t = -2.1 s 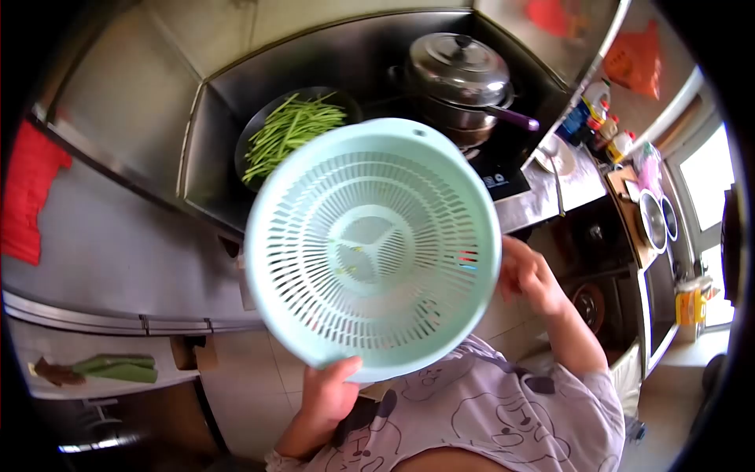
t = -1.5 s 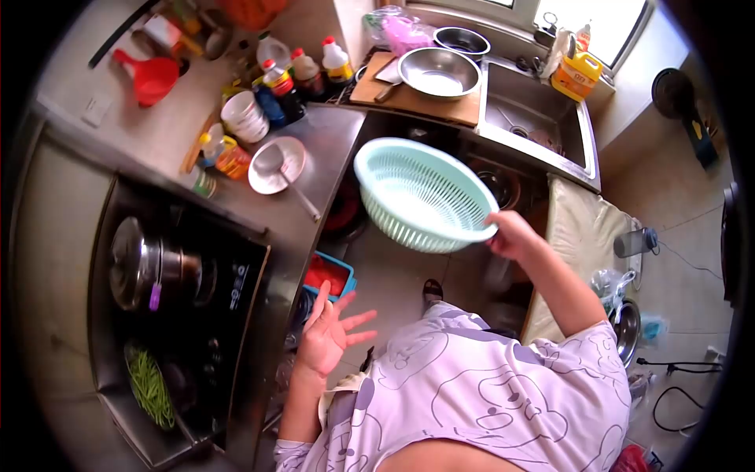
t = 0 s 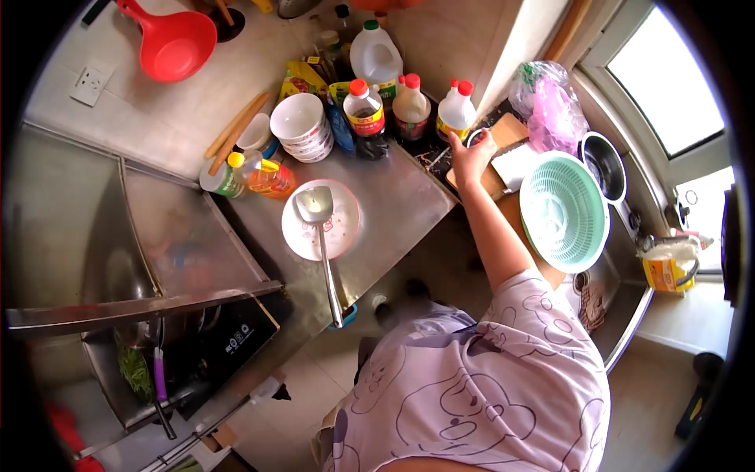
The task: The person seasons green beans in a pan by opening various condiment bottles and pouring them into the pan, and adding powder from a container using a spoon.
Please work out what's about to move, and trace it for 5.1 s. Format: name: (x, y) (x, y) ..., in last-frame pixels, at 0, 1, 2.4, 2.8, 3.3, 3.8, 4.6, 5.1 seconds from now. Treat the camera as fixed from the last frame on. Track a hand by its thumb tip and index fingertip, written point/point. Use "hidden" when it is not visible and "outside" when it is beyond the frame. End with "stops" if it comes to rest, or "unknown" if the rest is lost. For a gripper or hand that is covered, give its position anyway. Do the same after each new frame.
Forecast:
white spouted sauce jug with yellow label: (455, 116) (450, 197) (205, 466) (156, 427) (130, 398) (127, 397) (115, 370) (118, 369)
small red spout cap: (454, 84) (434, 127) hidden hidden hidden hidden hidden hidden
left hand: (346, 395)/(344, 389) (331, 405)/(326, 396) outside (210, 463)/(217, 469) (236, 450)/(245, 454) (245, 448)/(256, 452) (260, 447)/(270, 451) (272, 449)/(281, 453)
right hand: (448, 135)/(484, 131) (447, 257)/(442, 179) (229, 471)/(188, 460) (171, 447)/(146, 415) (138, 416)/(120, 388) (134, 413)/(119, 389) (118, 386)/(110, 365) (121, 384)/(111, 363)

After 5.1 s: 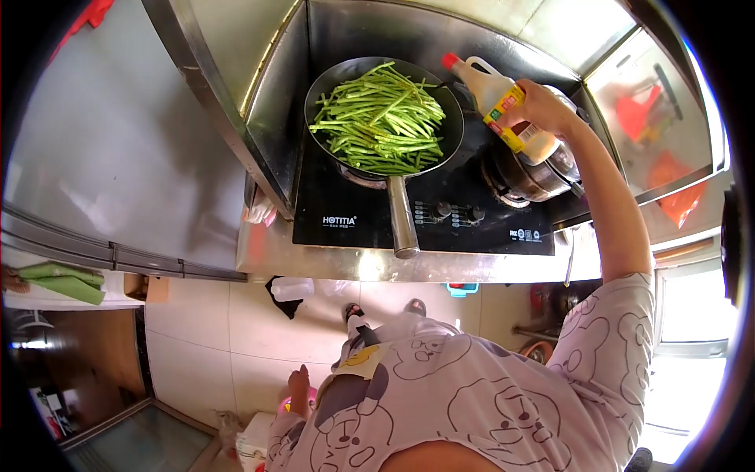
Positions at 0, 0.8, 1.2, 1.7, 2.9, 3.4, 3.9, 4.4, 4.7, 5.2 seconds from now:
white spouted sauce jug with yellow label: (505, 111) (429, 90) (437, 75) (489, 86) (427, 97) (410, 70) (469, 68) (468, 67) (497, 92) (480, 148)
right hand: (506, 123)/(509, 98) (435, 110)/(438, 75) (434, 85)/(442, 65) (489, 98)/(494, 76) (437, 116)/(440, 84) (411, 87)/(421, 61) (465, 78)/(480, 68) (466, 77)/(476, 61) (499, 104)/(502, 80) (494, 174)/(486, 126)

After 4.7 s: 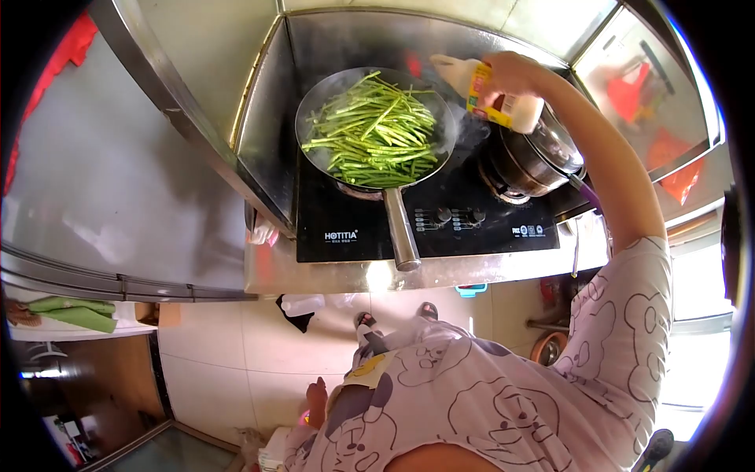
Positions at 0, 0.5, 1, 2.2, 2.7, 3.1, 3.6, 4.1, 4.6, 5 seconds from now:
white spouted sauce jug with yellow label: (484, 92) (471, 153) (411, 107) (473, 118) (582, 293) (600, 353) (619, 353) (638, 317) (647, 282) (646, 276)
small red spout cap: hidden hidden hidden hidden hidden (600, 339) (627, 340) (646, 301) (653, 270) (655, 267)
left hand: (320, 374)/(322, 384) (319, 372)/(322, 381) (321, 382)/(322, 392) (331, 355)/(327, 356) (487, 338)/(486, 334) (604, 342)/(598, 335) (628, 340)/(626, 335) (642, 307)/(649, 302) (652, 275)/(654, 267) (649, 270)/(652, 264)
right hand: (487, 105)/(487, 80) (487, 178)/(475, 129) (418, 127)/(418, 92) (474, 143)/(481, 109) (576, 330)/(576, 271) (593, 379)/(597, 333) (612, 373)/(616, 337) (635, 335)/(631, 309) (646, 298)/(640, 273) (643, 291)/(643, 266)

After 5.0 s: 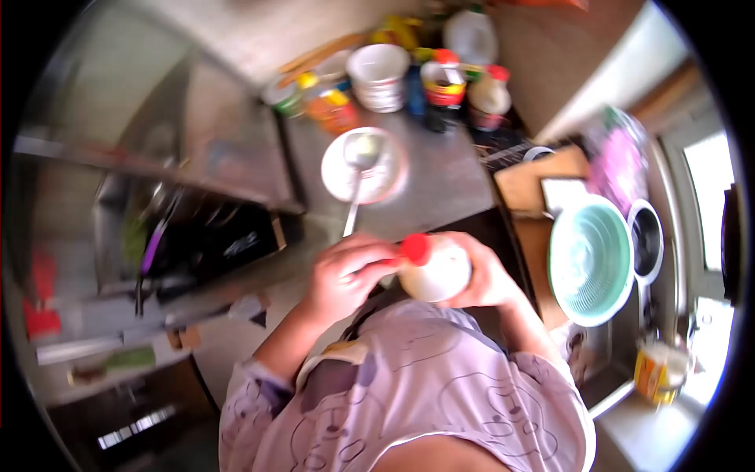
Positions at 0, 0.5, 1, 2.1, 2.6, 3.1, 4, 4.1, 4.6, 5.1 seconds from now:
white spouted sauce jug with yellow label: (434, 268) (515, 150) (522, 116) stops
small red spout cap: (393, 261) (521, 117) (528, 91) stops
dark soy sauce bottle with red cap: (442, 90) (442, 90) (442, 90) (442, 90) (442, 90) (442, 90) (417, 121) stops
left hand: (392, 266)/(394, 249) (349, 293)/(343, 271) (328, 317)/(323, 302) (323, 334)/(321, 321) (310, 322)/(308, 313) (312, 283)/(310, 273) (416, 144)/(390, 107) (421, 138)/(390, 101) (431, 130)/(388, 93) (429, 129)/(394, 95)
right hand: (440, 303)/(440, 236) (497, 161)/(525, 149) (510, 128)/(542, 127) (416, 114)/(415, 108) outside (437, 56)/(462, 47) (401, 123)/(437, 82) (401, 126)/(432, 80) (477, 34)/(488, 31) (487, 45)/(494, 47)

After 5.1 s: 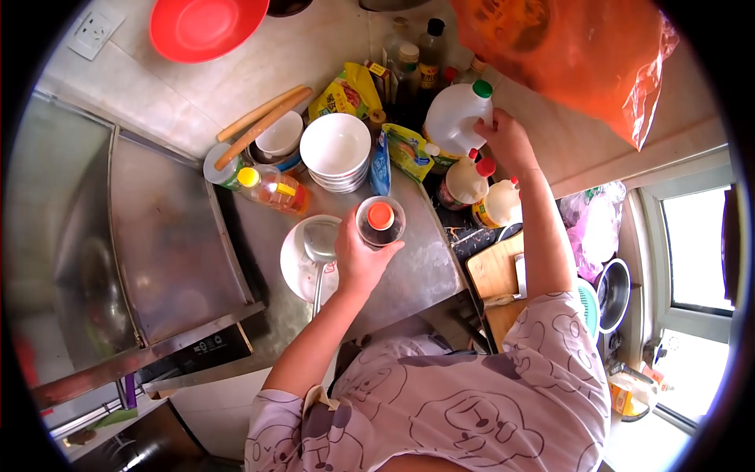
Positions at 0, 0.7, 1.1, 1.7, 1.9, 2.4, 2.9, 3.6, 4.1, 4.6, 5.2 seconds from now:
large white jug with green cap: (458, 119) (479, 132) stops
glass vinegar bottle with red label: (444, 92) (444, 92) hidden hidden hidden (405, 78) outside outside outside outside outside
wide red bottle cap: (449, 74) (449, 74) hidden hidden hidden hidden outside hidden hidden hidden hidden
left hand: (399, 244)/(358, 206) (398, 240)/(362, 200) (384, 251)/(343, 202) (313, 346)/(283, 322) (307, 349)/(280, 326) (316, 371)/(300, 348) outside/(247, 465) outside outside outside outside
right hand: (475, 124)/(482, 123) (517, 131)/(528, 131) (426, 65)/(430, 67) (442, 68)/(444, 70) (437, 64)/(437, 66) (430, 51)/(433, 49) outside outside unknown

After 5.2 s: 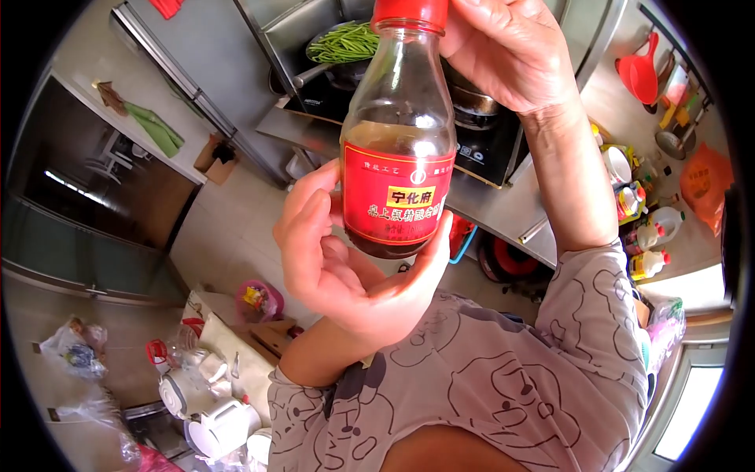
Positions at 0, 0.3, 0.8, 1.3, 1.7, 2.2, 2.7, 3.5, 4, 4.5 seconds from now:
glass vinegar bottle with red label: (398, 153) (339, 58) (298, 23) (295, 63) (263, 110) (255, 107) (260, 104) (259, 75) (266, 80) (270, 89)
wide red bottle cap: (410, 13) outside outside (312, 39) (253, 77) (247, 76) (258, 58) hidden hidden (284, 41)
translucent plastic bottle stopper: hidden hidden hidden hidden hidden hidden (277, 96) (260, 64) (268, 60) (278, 45)
left hand: (443, 210)/(308, 191) (392, 129)/(272, 86) (339, 72)/(258, 43) (311, 73)/(278, 48) (270, 120)/(269, 90) (256, 119)/(262, 90) (258, 117)/(267, 89) (270, 81)/(257, 55) (262, 91)/(262, 63) (266, 102)/(270, 73)
right hand: outside outside outside (271, 43)/(283, 5) (243, 82)/(258, 72) (246, 86)/(246, 69) (253, 69)/(255, 56) (251, 59)/(254, 48) (275, 62)/(270, 56) (288, 42)/(279, 39)

